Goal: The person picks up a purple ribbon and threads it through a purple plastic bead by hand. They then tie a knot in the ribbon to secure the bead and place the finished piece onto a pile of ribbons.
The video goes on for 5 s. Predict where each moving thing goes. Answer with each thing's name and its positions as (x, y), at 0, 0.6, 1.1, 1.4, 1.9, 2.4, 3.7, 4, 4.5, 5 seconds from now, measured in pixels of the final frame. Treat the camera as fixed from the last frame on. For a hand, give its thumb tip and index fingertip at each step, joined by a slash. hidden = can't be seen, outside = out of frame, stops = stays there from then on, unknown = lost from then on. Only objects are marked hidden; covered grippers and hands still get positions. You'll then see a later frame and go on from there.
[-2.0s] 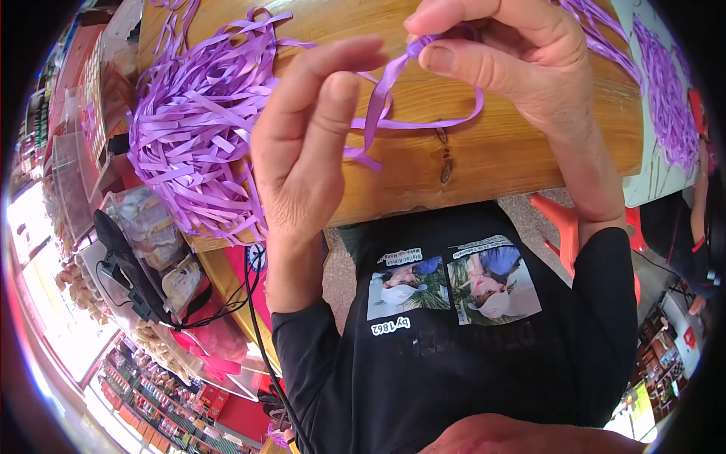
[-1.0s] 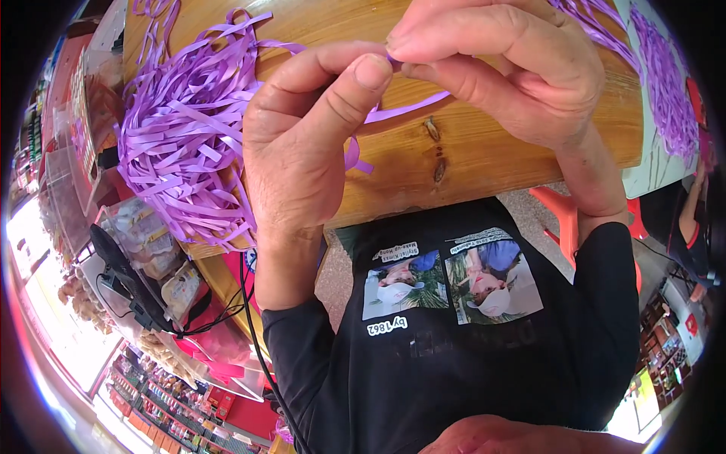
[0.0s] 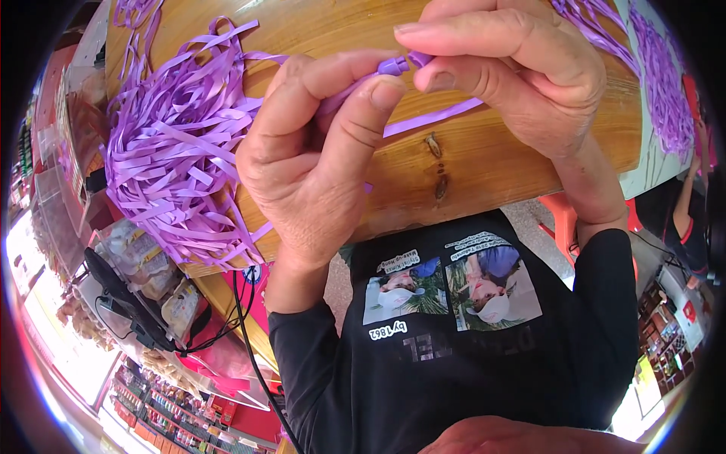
purple satin ribbon: (403, 125) (405, 125) (407, 122) (414, 121) (422, 98) (448, 128) (464, 87) (421, 94) stops
purple plastic bead: (396, 66) (402, 68) (405, 69) (408, 75) (428, 97) (454, 126) (436, 95) stops
left hand: (379, 92)/(372, 60) (385, 98)/(376, 68) (385, 98)/(376, 74) (392, 99)/(385, 70) (402, 114)/(399, 81) (447, 146)/(423, 103) (412, 122)/(407, 91) (423, 113)/(413, 86) (429, 113)/(411, 81) (428, 108)/(414, 71)
right hand: (441, 88)/(417, 42) (450, 81)/(431, 37) (438, 90)/(416, 41) (438, 89)/(423, 55) (466, 106)/(441, 73) (475, 123)/(443, 89) (507, 120)/(460, 43) (505, 122)/(455, 70) (509, 126)/(463, 59) (490, 104)/(453, 52)

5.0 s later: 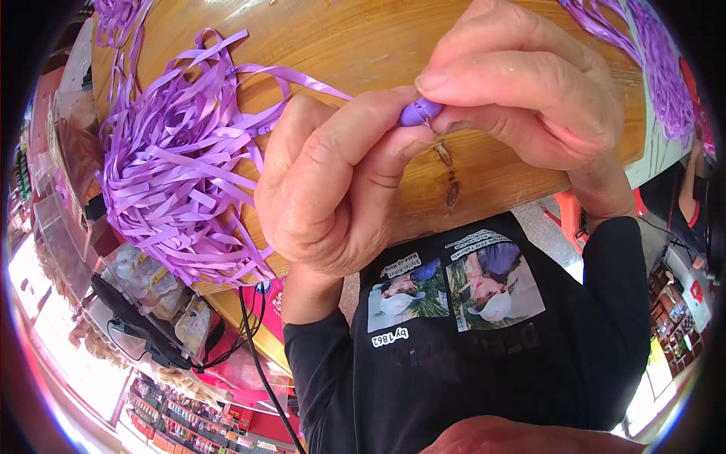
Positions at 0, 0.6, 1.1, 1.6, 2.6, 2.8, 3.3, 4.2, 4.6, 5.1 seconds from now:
purple satin ribbon: (413, 115) (414, 123) (419, 124) (430, 136) (420, 112) (496, 69) (683, 107) hidden hidden hidden
purple plastic bead: (420, 111) (418, 121) (424, 123) (431, 135) (430, 103) (618, 81) hidden hidden hidden hidden
left hand: (417, 125)/(400, 90) (421, 140)/(403, 111) (424, 147)/(414, 115) (437, 153)/(433, 125) (412, 119)/(405, 101) (371, 92)/(356, 69) (417, 88)/(410, 54) (465, 128)/(461, 120) (481, 117)/(476, 109) (485, 121)/(480, 113)
right hand: (479, 120)/(437, 75) (482, 135)/(444, 102) (442, 119)/(449, 95) (453, 114)/(459, 76) (471, 113)/(467, 90) (626, 87)/(608, 89) unknown

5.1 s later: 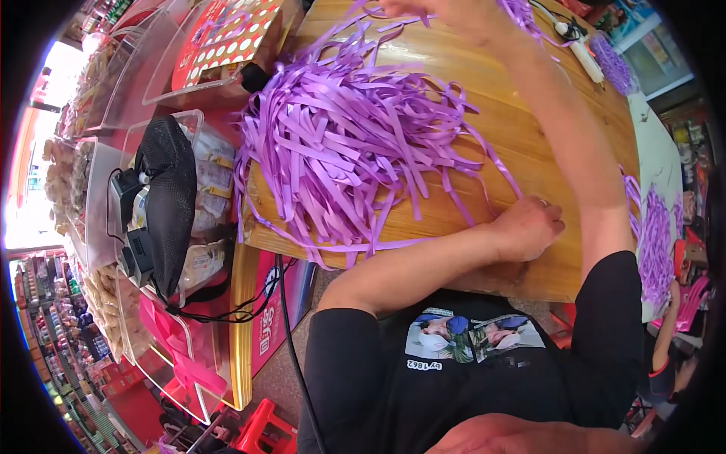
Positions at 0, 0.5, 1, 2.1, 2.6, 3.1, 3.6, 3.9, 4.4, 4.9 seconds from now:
purple satin ribbon: (365, 28) (559, 193) (547, 199) (509, 197) (497, 196) (496, 196) (509, 202) (508, 202) (514, 204) (516, 204)
left hand: (549, 239)/(547, 234) (553, 230)/(555, 222) (553, 171)/(551, 132) (527, 146)/(526, 145) (516, 127)/(514, 129) (515, 126)/(513, 127) (525, 146)/(523, 145) (528, 155)/(526, 153) (524, 154)/(521, 150) (528, 147)/(525, 141)
right hand: outside (670, 95)/(663, 85) (559, 192)/(554, 179) (556, 148)/(561, 136) (551, 78)/(557, 82) (565, 83)/(563, 82) (546, 160)/(543, 149) (548, 169)/(547, 159) (544, 173)/(544, 156) (550, 171)/(540, 159)

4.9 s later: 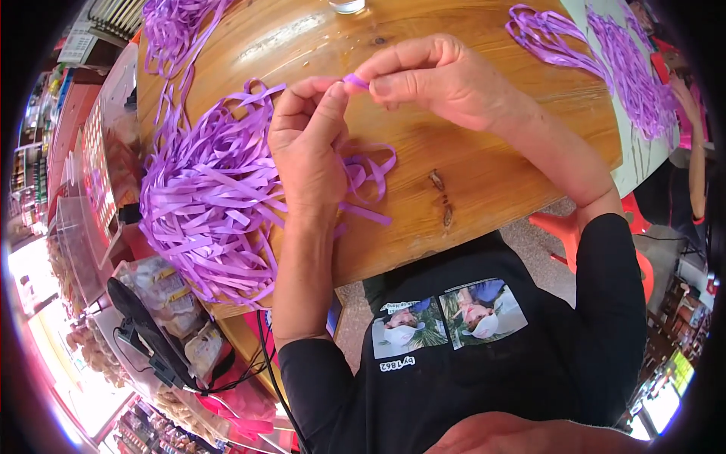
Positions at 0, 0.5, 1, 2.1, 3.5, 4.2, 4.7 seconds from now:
purple satin ribbon: (365, 168) (373, 165) (374, 163) (378, 166) (380, 161) (383, 162) (381, 167)
left hand: (339, 89)/(334, 82) (356, 91)/(354, 79) (355, 89)/(359, 87) (362, 94)/(359, 91) (350, 97)/(360, 91) (370, 98)/(378, 88) (360, 96)/(366, 91)
right hand: (383, 95)/(361, 91) (373, 87)/(362, 77) (380, 85)/(365, 77) (388, 82)/(383, 70) (395, 90)/(384, 77) (400, 83)/(394, 79) unknown

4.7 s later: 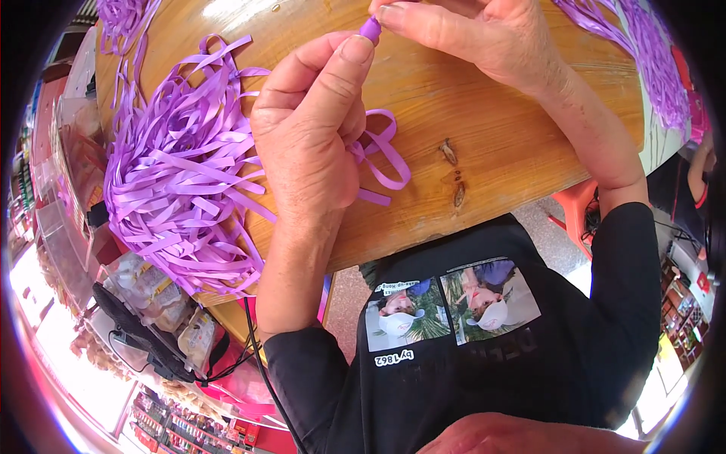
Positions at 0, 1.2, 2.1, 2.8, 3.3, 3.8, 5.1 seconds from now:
purple satin ribbon: (379, 143) (361, 133) (367, 146) (318, 198) (330, 52) (399, 28) (414, 57)
left hand: (347, 44)/(356, 37) (310, 44)/(313, 38) (311, 49)/(322, 47) unknown

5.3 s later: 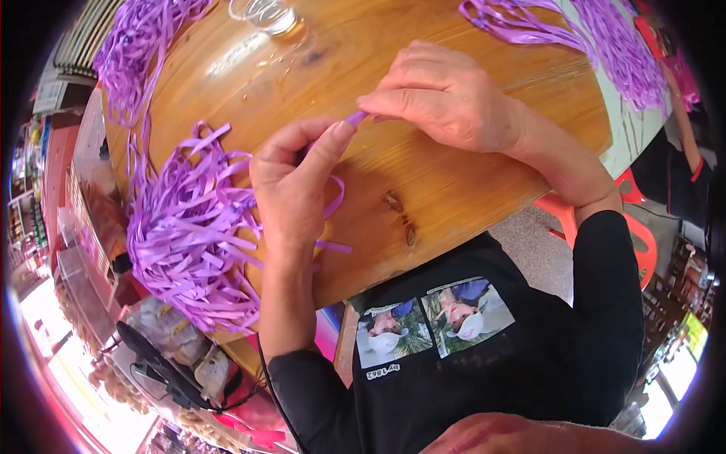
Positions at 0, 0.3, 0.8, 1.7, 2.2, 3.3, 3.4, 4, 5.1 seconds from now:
purple satin ribbon: (354, 119) (363, 125) (351, 99) (345, 109) (352, 120) (360, 110) (361, 110) (351, 113) (368, 115)
left hand: (343, 127)/(345, 128) (347, 120)/(344, 118) (347, 115)/(336, 104) (349, 117)/(347, 107) (356, 119)/(352, 109) (357, 117)/(358, 109) (357, 117)/(359, 108) (341, 117)/(351, 112) (364, 127)/(359, 112)
right hand: (398, 113)/(376, 101) (390, 126)/(380, 117) (379, 104)/(347, 97) (363, 107)/(356, 94) (377, 101)/(367, 107) (389, 116)/(383, 111) (386, 108)/(382, 106) (387, 113)/(376, 96) (400, 117)/(395, 113)

